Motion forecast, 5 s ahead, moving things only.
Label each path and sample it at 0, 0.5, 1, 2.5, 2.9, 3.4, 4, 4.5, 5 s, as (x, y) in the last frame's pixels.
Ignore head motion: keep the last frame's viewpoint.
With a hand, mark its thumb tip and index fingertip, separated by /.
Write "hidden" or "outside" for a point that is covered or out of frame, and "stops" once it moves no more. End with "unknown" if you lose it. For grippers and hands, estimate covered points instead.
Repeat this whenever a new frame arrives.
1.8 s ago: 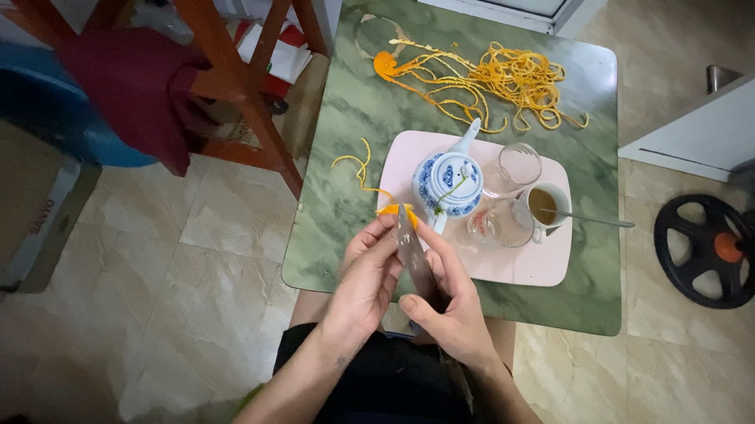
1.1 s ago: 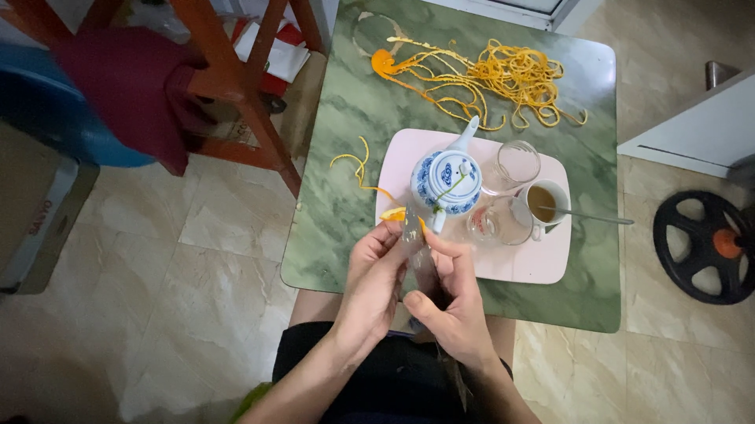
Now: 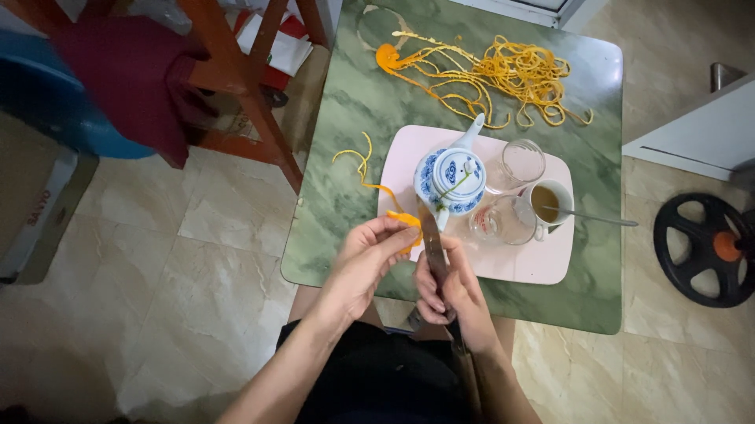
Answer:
large kitchen knife: (439, 265) (432, 273) (435, 271) (431, 269) (430, 270) (431, 268) (438, 264) (437, 265) (423, 271)
left hand: (410, 232)/(416, 227) (405, 224)/(412, 231) (409, 231)/(414, 235) (402, 222)/(407, 232) (404, 224)/(409, 235) (403, 227)/(409, 236) (393, 222)/(405, 232) stops
right hand: (456, 271)/(428, 234) (447, 279)/(425, 231) (452, 276)/(427, 238) (449, 273)/(423, 240) (443, 275)/(421, 238) (449, 272)/(424, 237) (460, 270)/(425, 233) (455, 271)/(424, 232) (409, 287)/(418, 234)

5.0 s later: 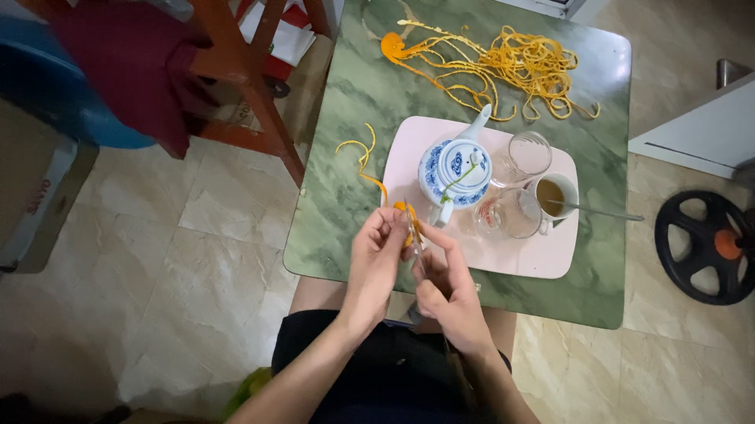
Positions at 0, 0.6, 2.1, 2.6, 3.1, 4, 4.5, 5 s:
curled orange peel with thin trailing strip: (409, 219) (420, 222) (420, 222) (422, 224) (426, 229) (415, 230) (417, 225) (423, 228)
left hand: (402, 215)/(409, 224) (408, 220)/(419, 224) (413, 224)/(417, 225) (414, 227)/(417, 228) (414, 228)/(420, 231) (408, 223)/(414, 225) (407, 225)/(412, 230) (413, 228)/(418, 228)
right hand: (412, 282)/(423, 228) (416, 288)/(426, 228) (413, 286)/(426, 225) (412, 280)/(426, 229) (416, 283)/(429, 226) (437, 268)/(428, 233) (406, 289)/(424, 231) (409, 287)/(428, 233)

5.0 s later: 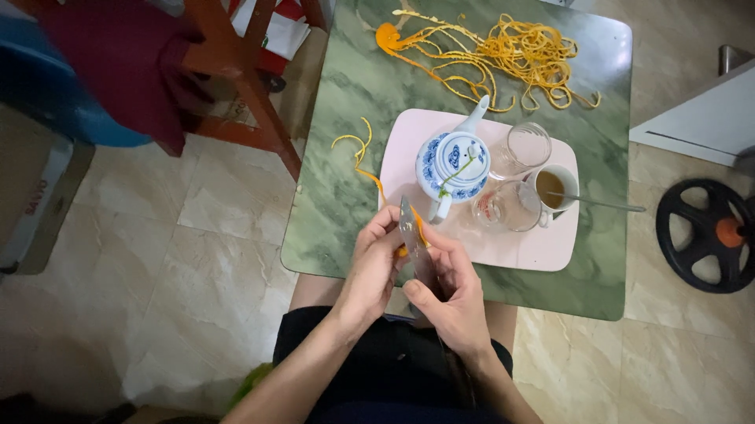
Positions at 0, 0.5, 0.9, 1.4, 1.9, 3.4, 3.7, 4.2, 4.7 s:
left hand: (409, 224)/(414, 224) (411, 229)/(417, 228) (413, 232)/(419, 227) (415, 224)/(417, 235) (407, 219)/(411, 232) (406, 225)/(414, 238) (413, 226)/(414, 242) (400, 218)/(410, 226) (401, 222)/(404, 228)
right hand: (406, 284)/(423, 229) (407, 284)/(432, 220) (409, 282)/(426, 225) (425, 274)/(426, 230) (421, 278)/(424, 235) (412, 282)/(420, 224) (421, 278)/(423, 231) (438, 269)/(427, 233) (404, 286)/(417, 230)

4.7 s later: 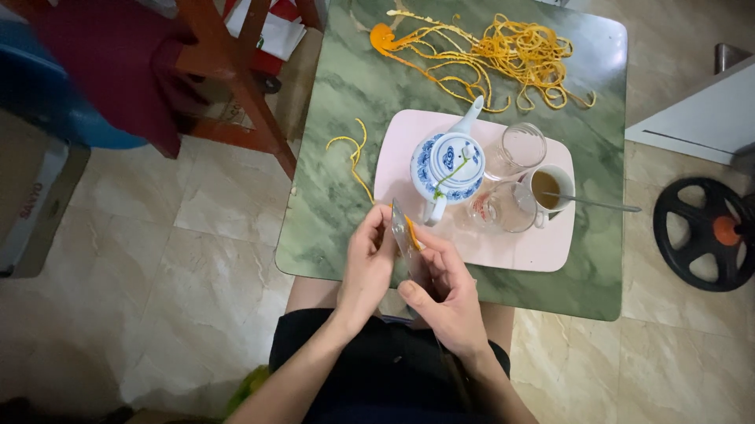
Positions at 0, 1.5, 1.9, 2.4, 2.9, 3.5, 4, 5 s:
right hand: (400, 287)/(414, 231) (415, 279)/(419, 232) (428, 266)/(421, 229) (413, 284)/(418, 230) (416, 281)/(422, 234) (412, 282)/(418, 229) (403, 285)/(416, 228) (427, 276)/(417, 224)

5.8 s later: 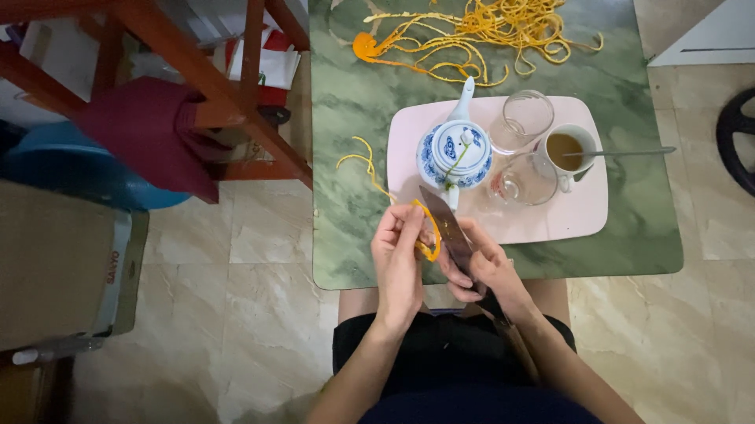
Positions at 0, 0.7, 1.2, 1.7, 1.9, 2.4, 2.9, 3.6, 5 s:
large kitchen knife: (460, 252) (458, 252) (457, 256) (462, 254) (462, 254) (456, 250) (444, 258) stops
right hand: (469, 251)/(444, 222) (462, 258)/(441, 227) (469, 256)/(443, 233) (475, 258)/(449, 219) (476, 256)/(450, 224) (454, 259)/(443, 224) (436, 283)/(430, 221) stops

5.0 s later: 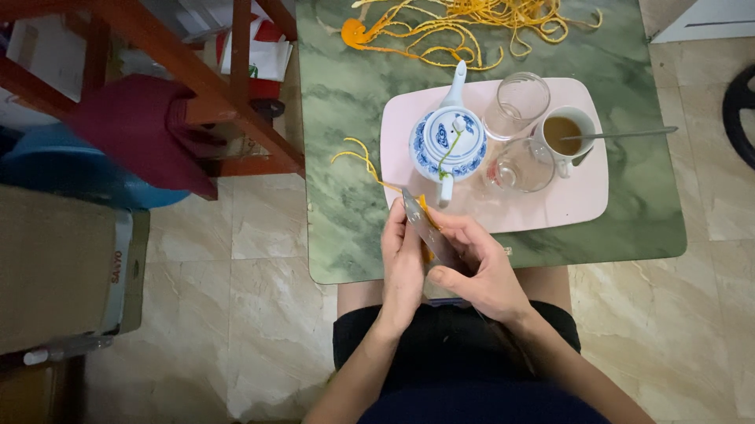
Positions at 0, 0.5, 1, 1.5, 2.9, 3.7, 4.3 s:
large kitchen knife: (444, 249) (454, 244) (459, 241) (460, 239) (453, 241) (441, 245) (443, 248)
curled orange peel with thin trailing strip: (427, 211) (436, 231) (442, 232) (443, 230) (438, 238) (427, 216) (427, 215)
left hand: (418, 212)/(428, 208) (409, 201)/(420, 220) (418, 202)/(422, 209) (407, 201)/(415, 212) (412, 202)/(418, 215) (412, 206)/(419, 214) (415, 209)/(421, 215)
right hand: (432, 274)/(431, 215) (455, 252)/(439, 217) (468, 244)/(445, 215) (471, 239)/(444, 214) (458, 253)/(437, 214) (435, 270)/(428, 211) (431, 273)/(429, 213)

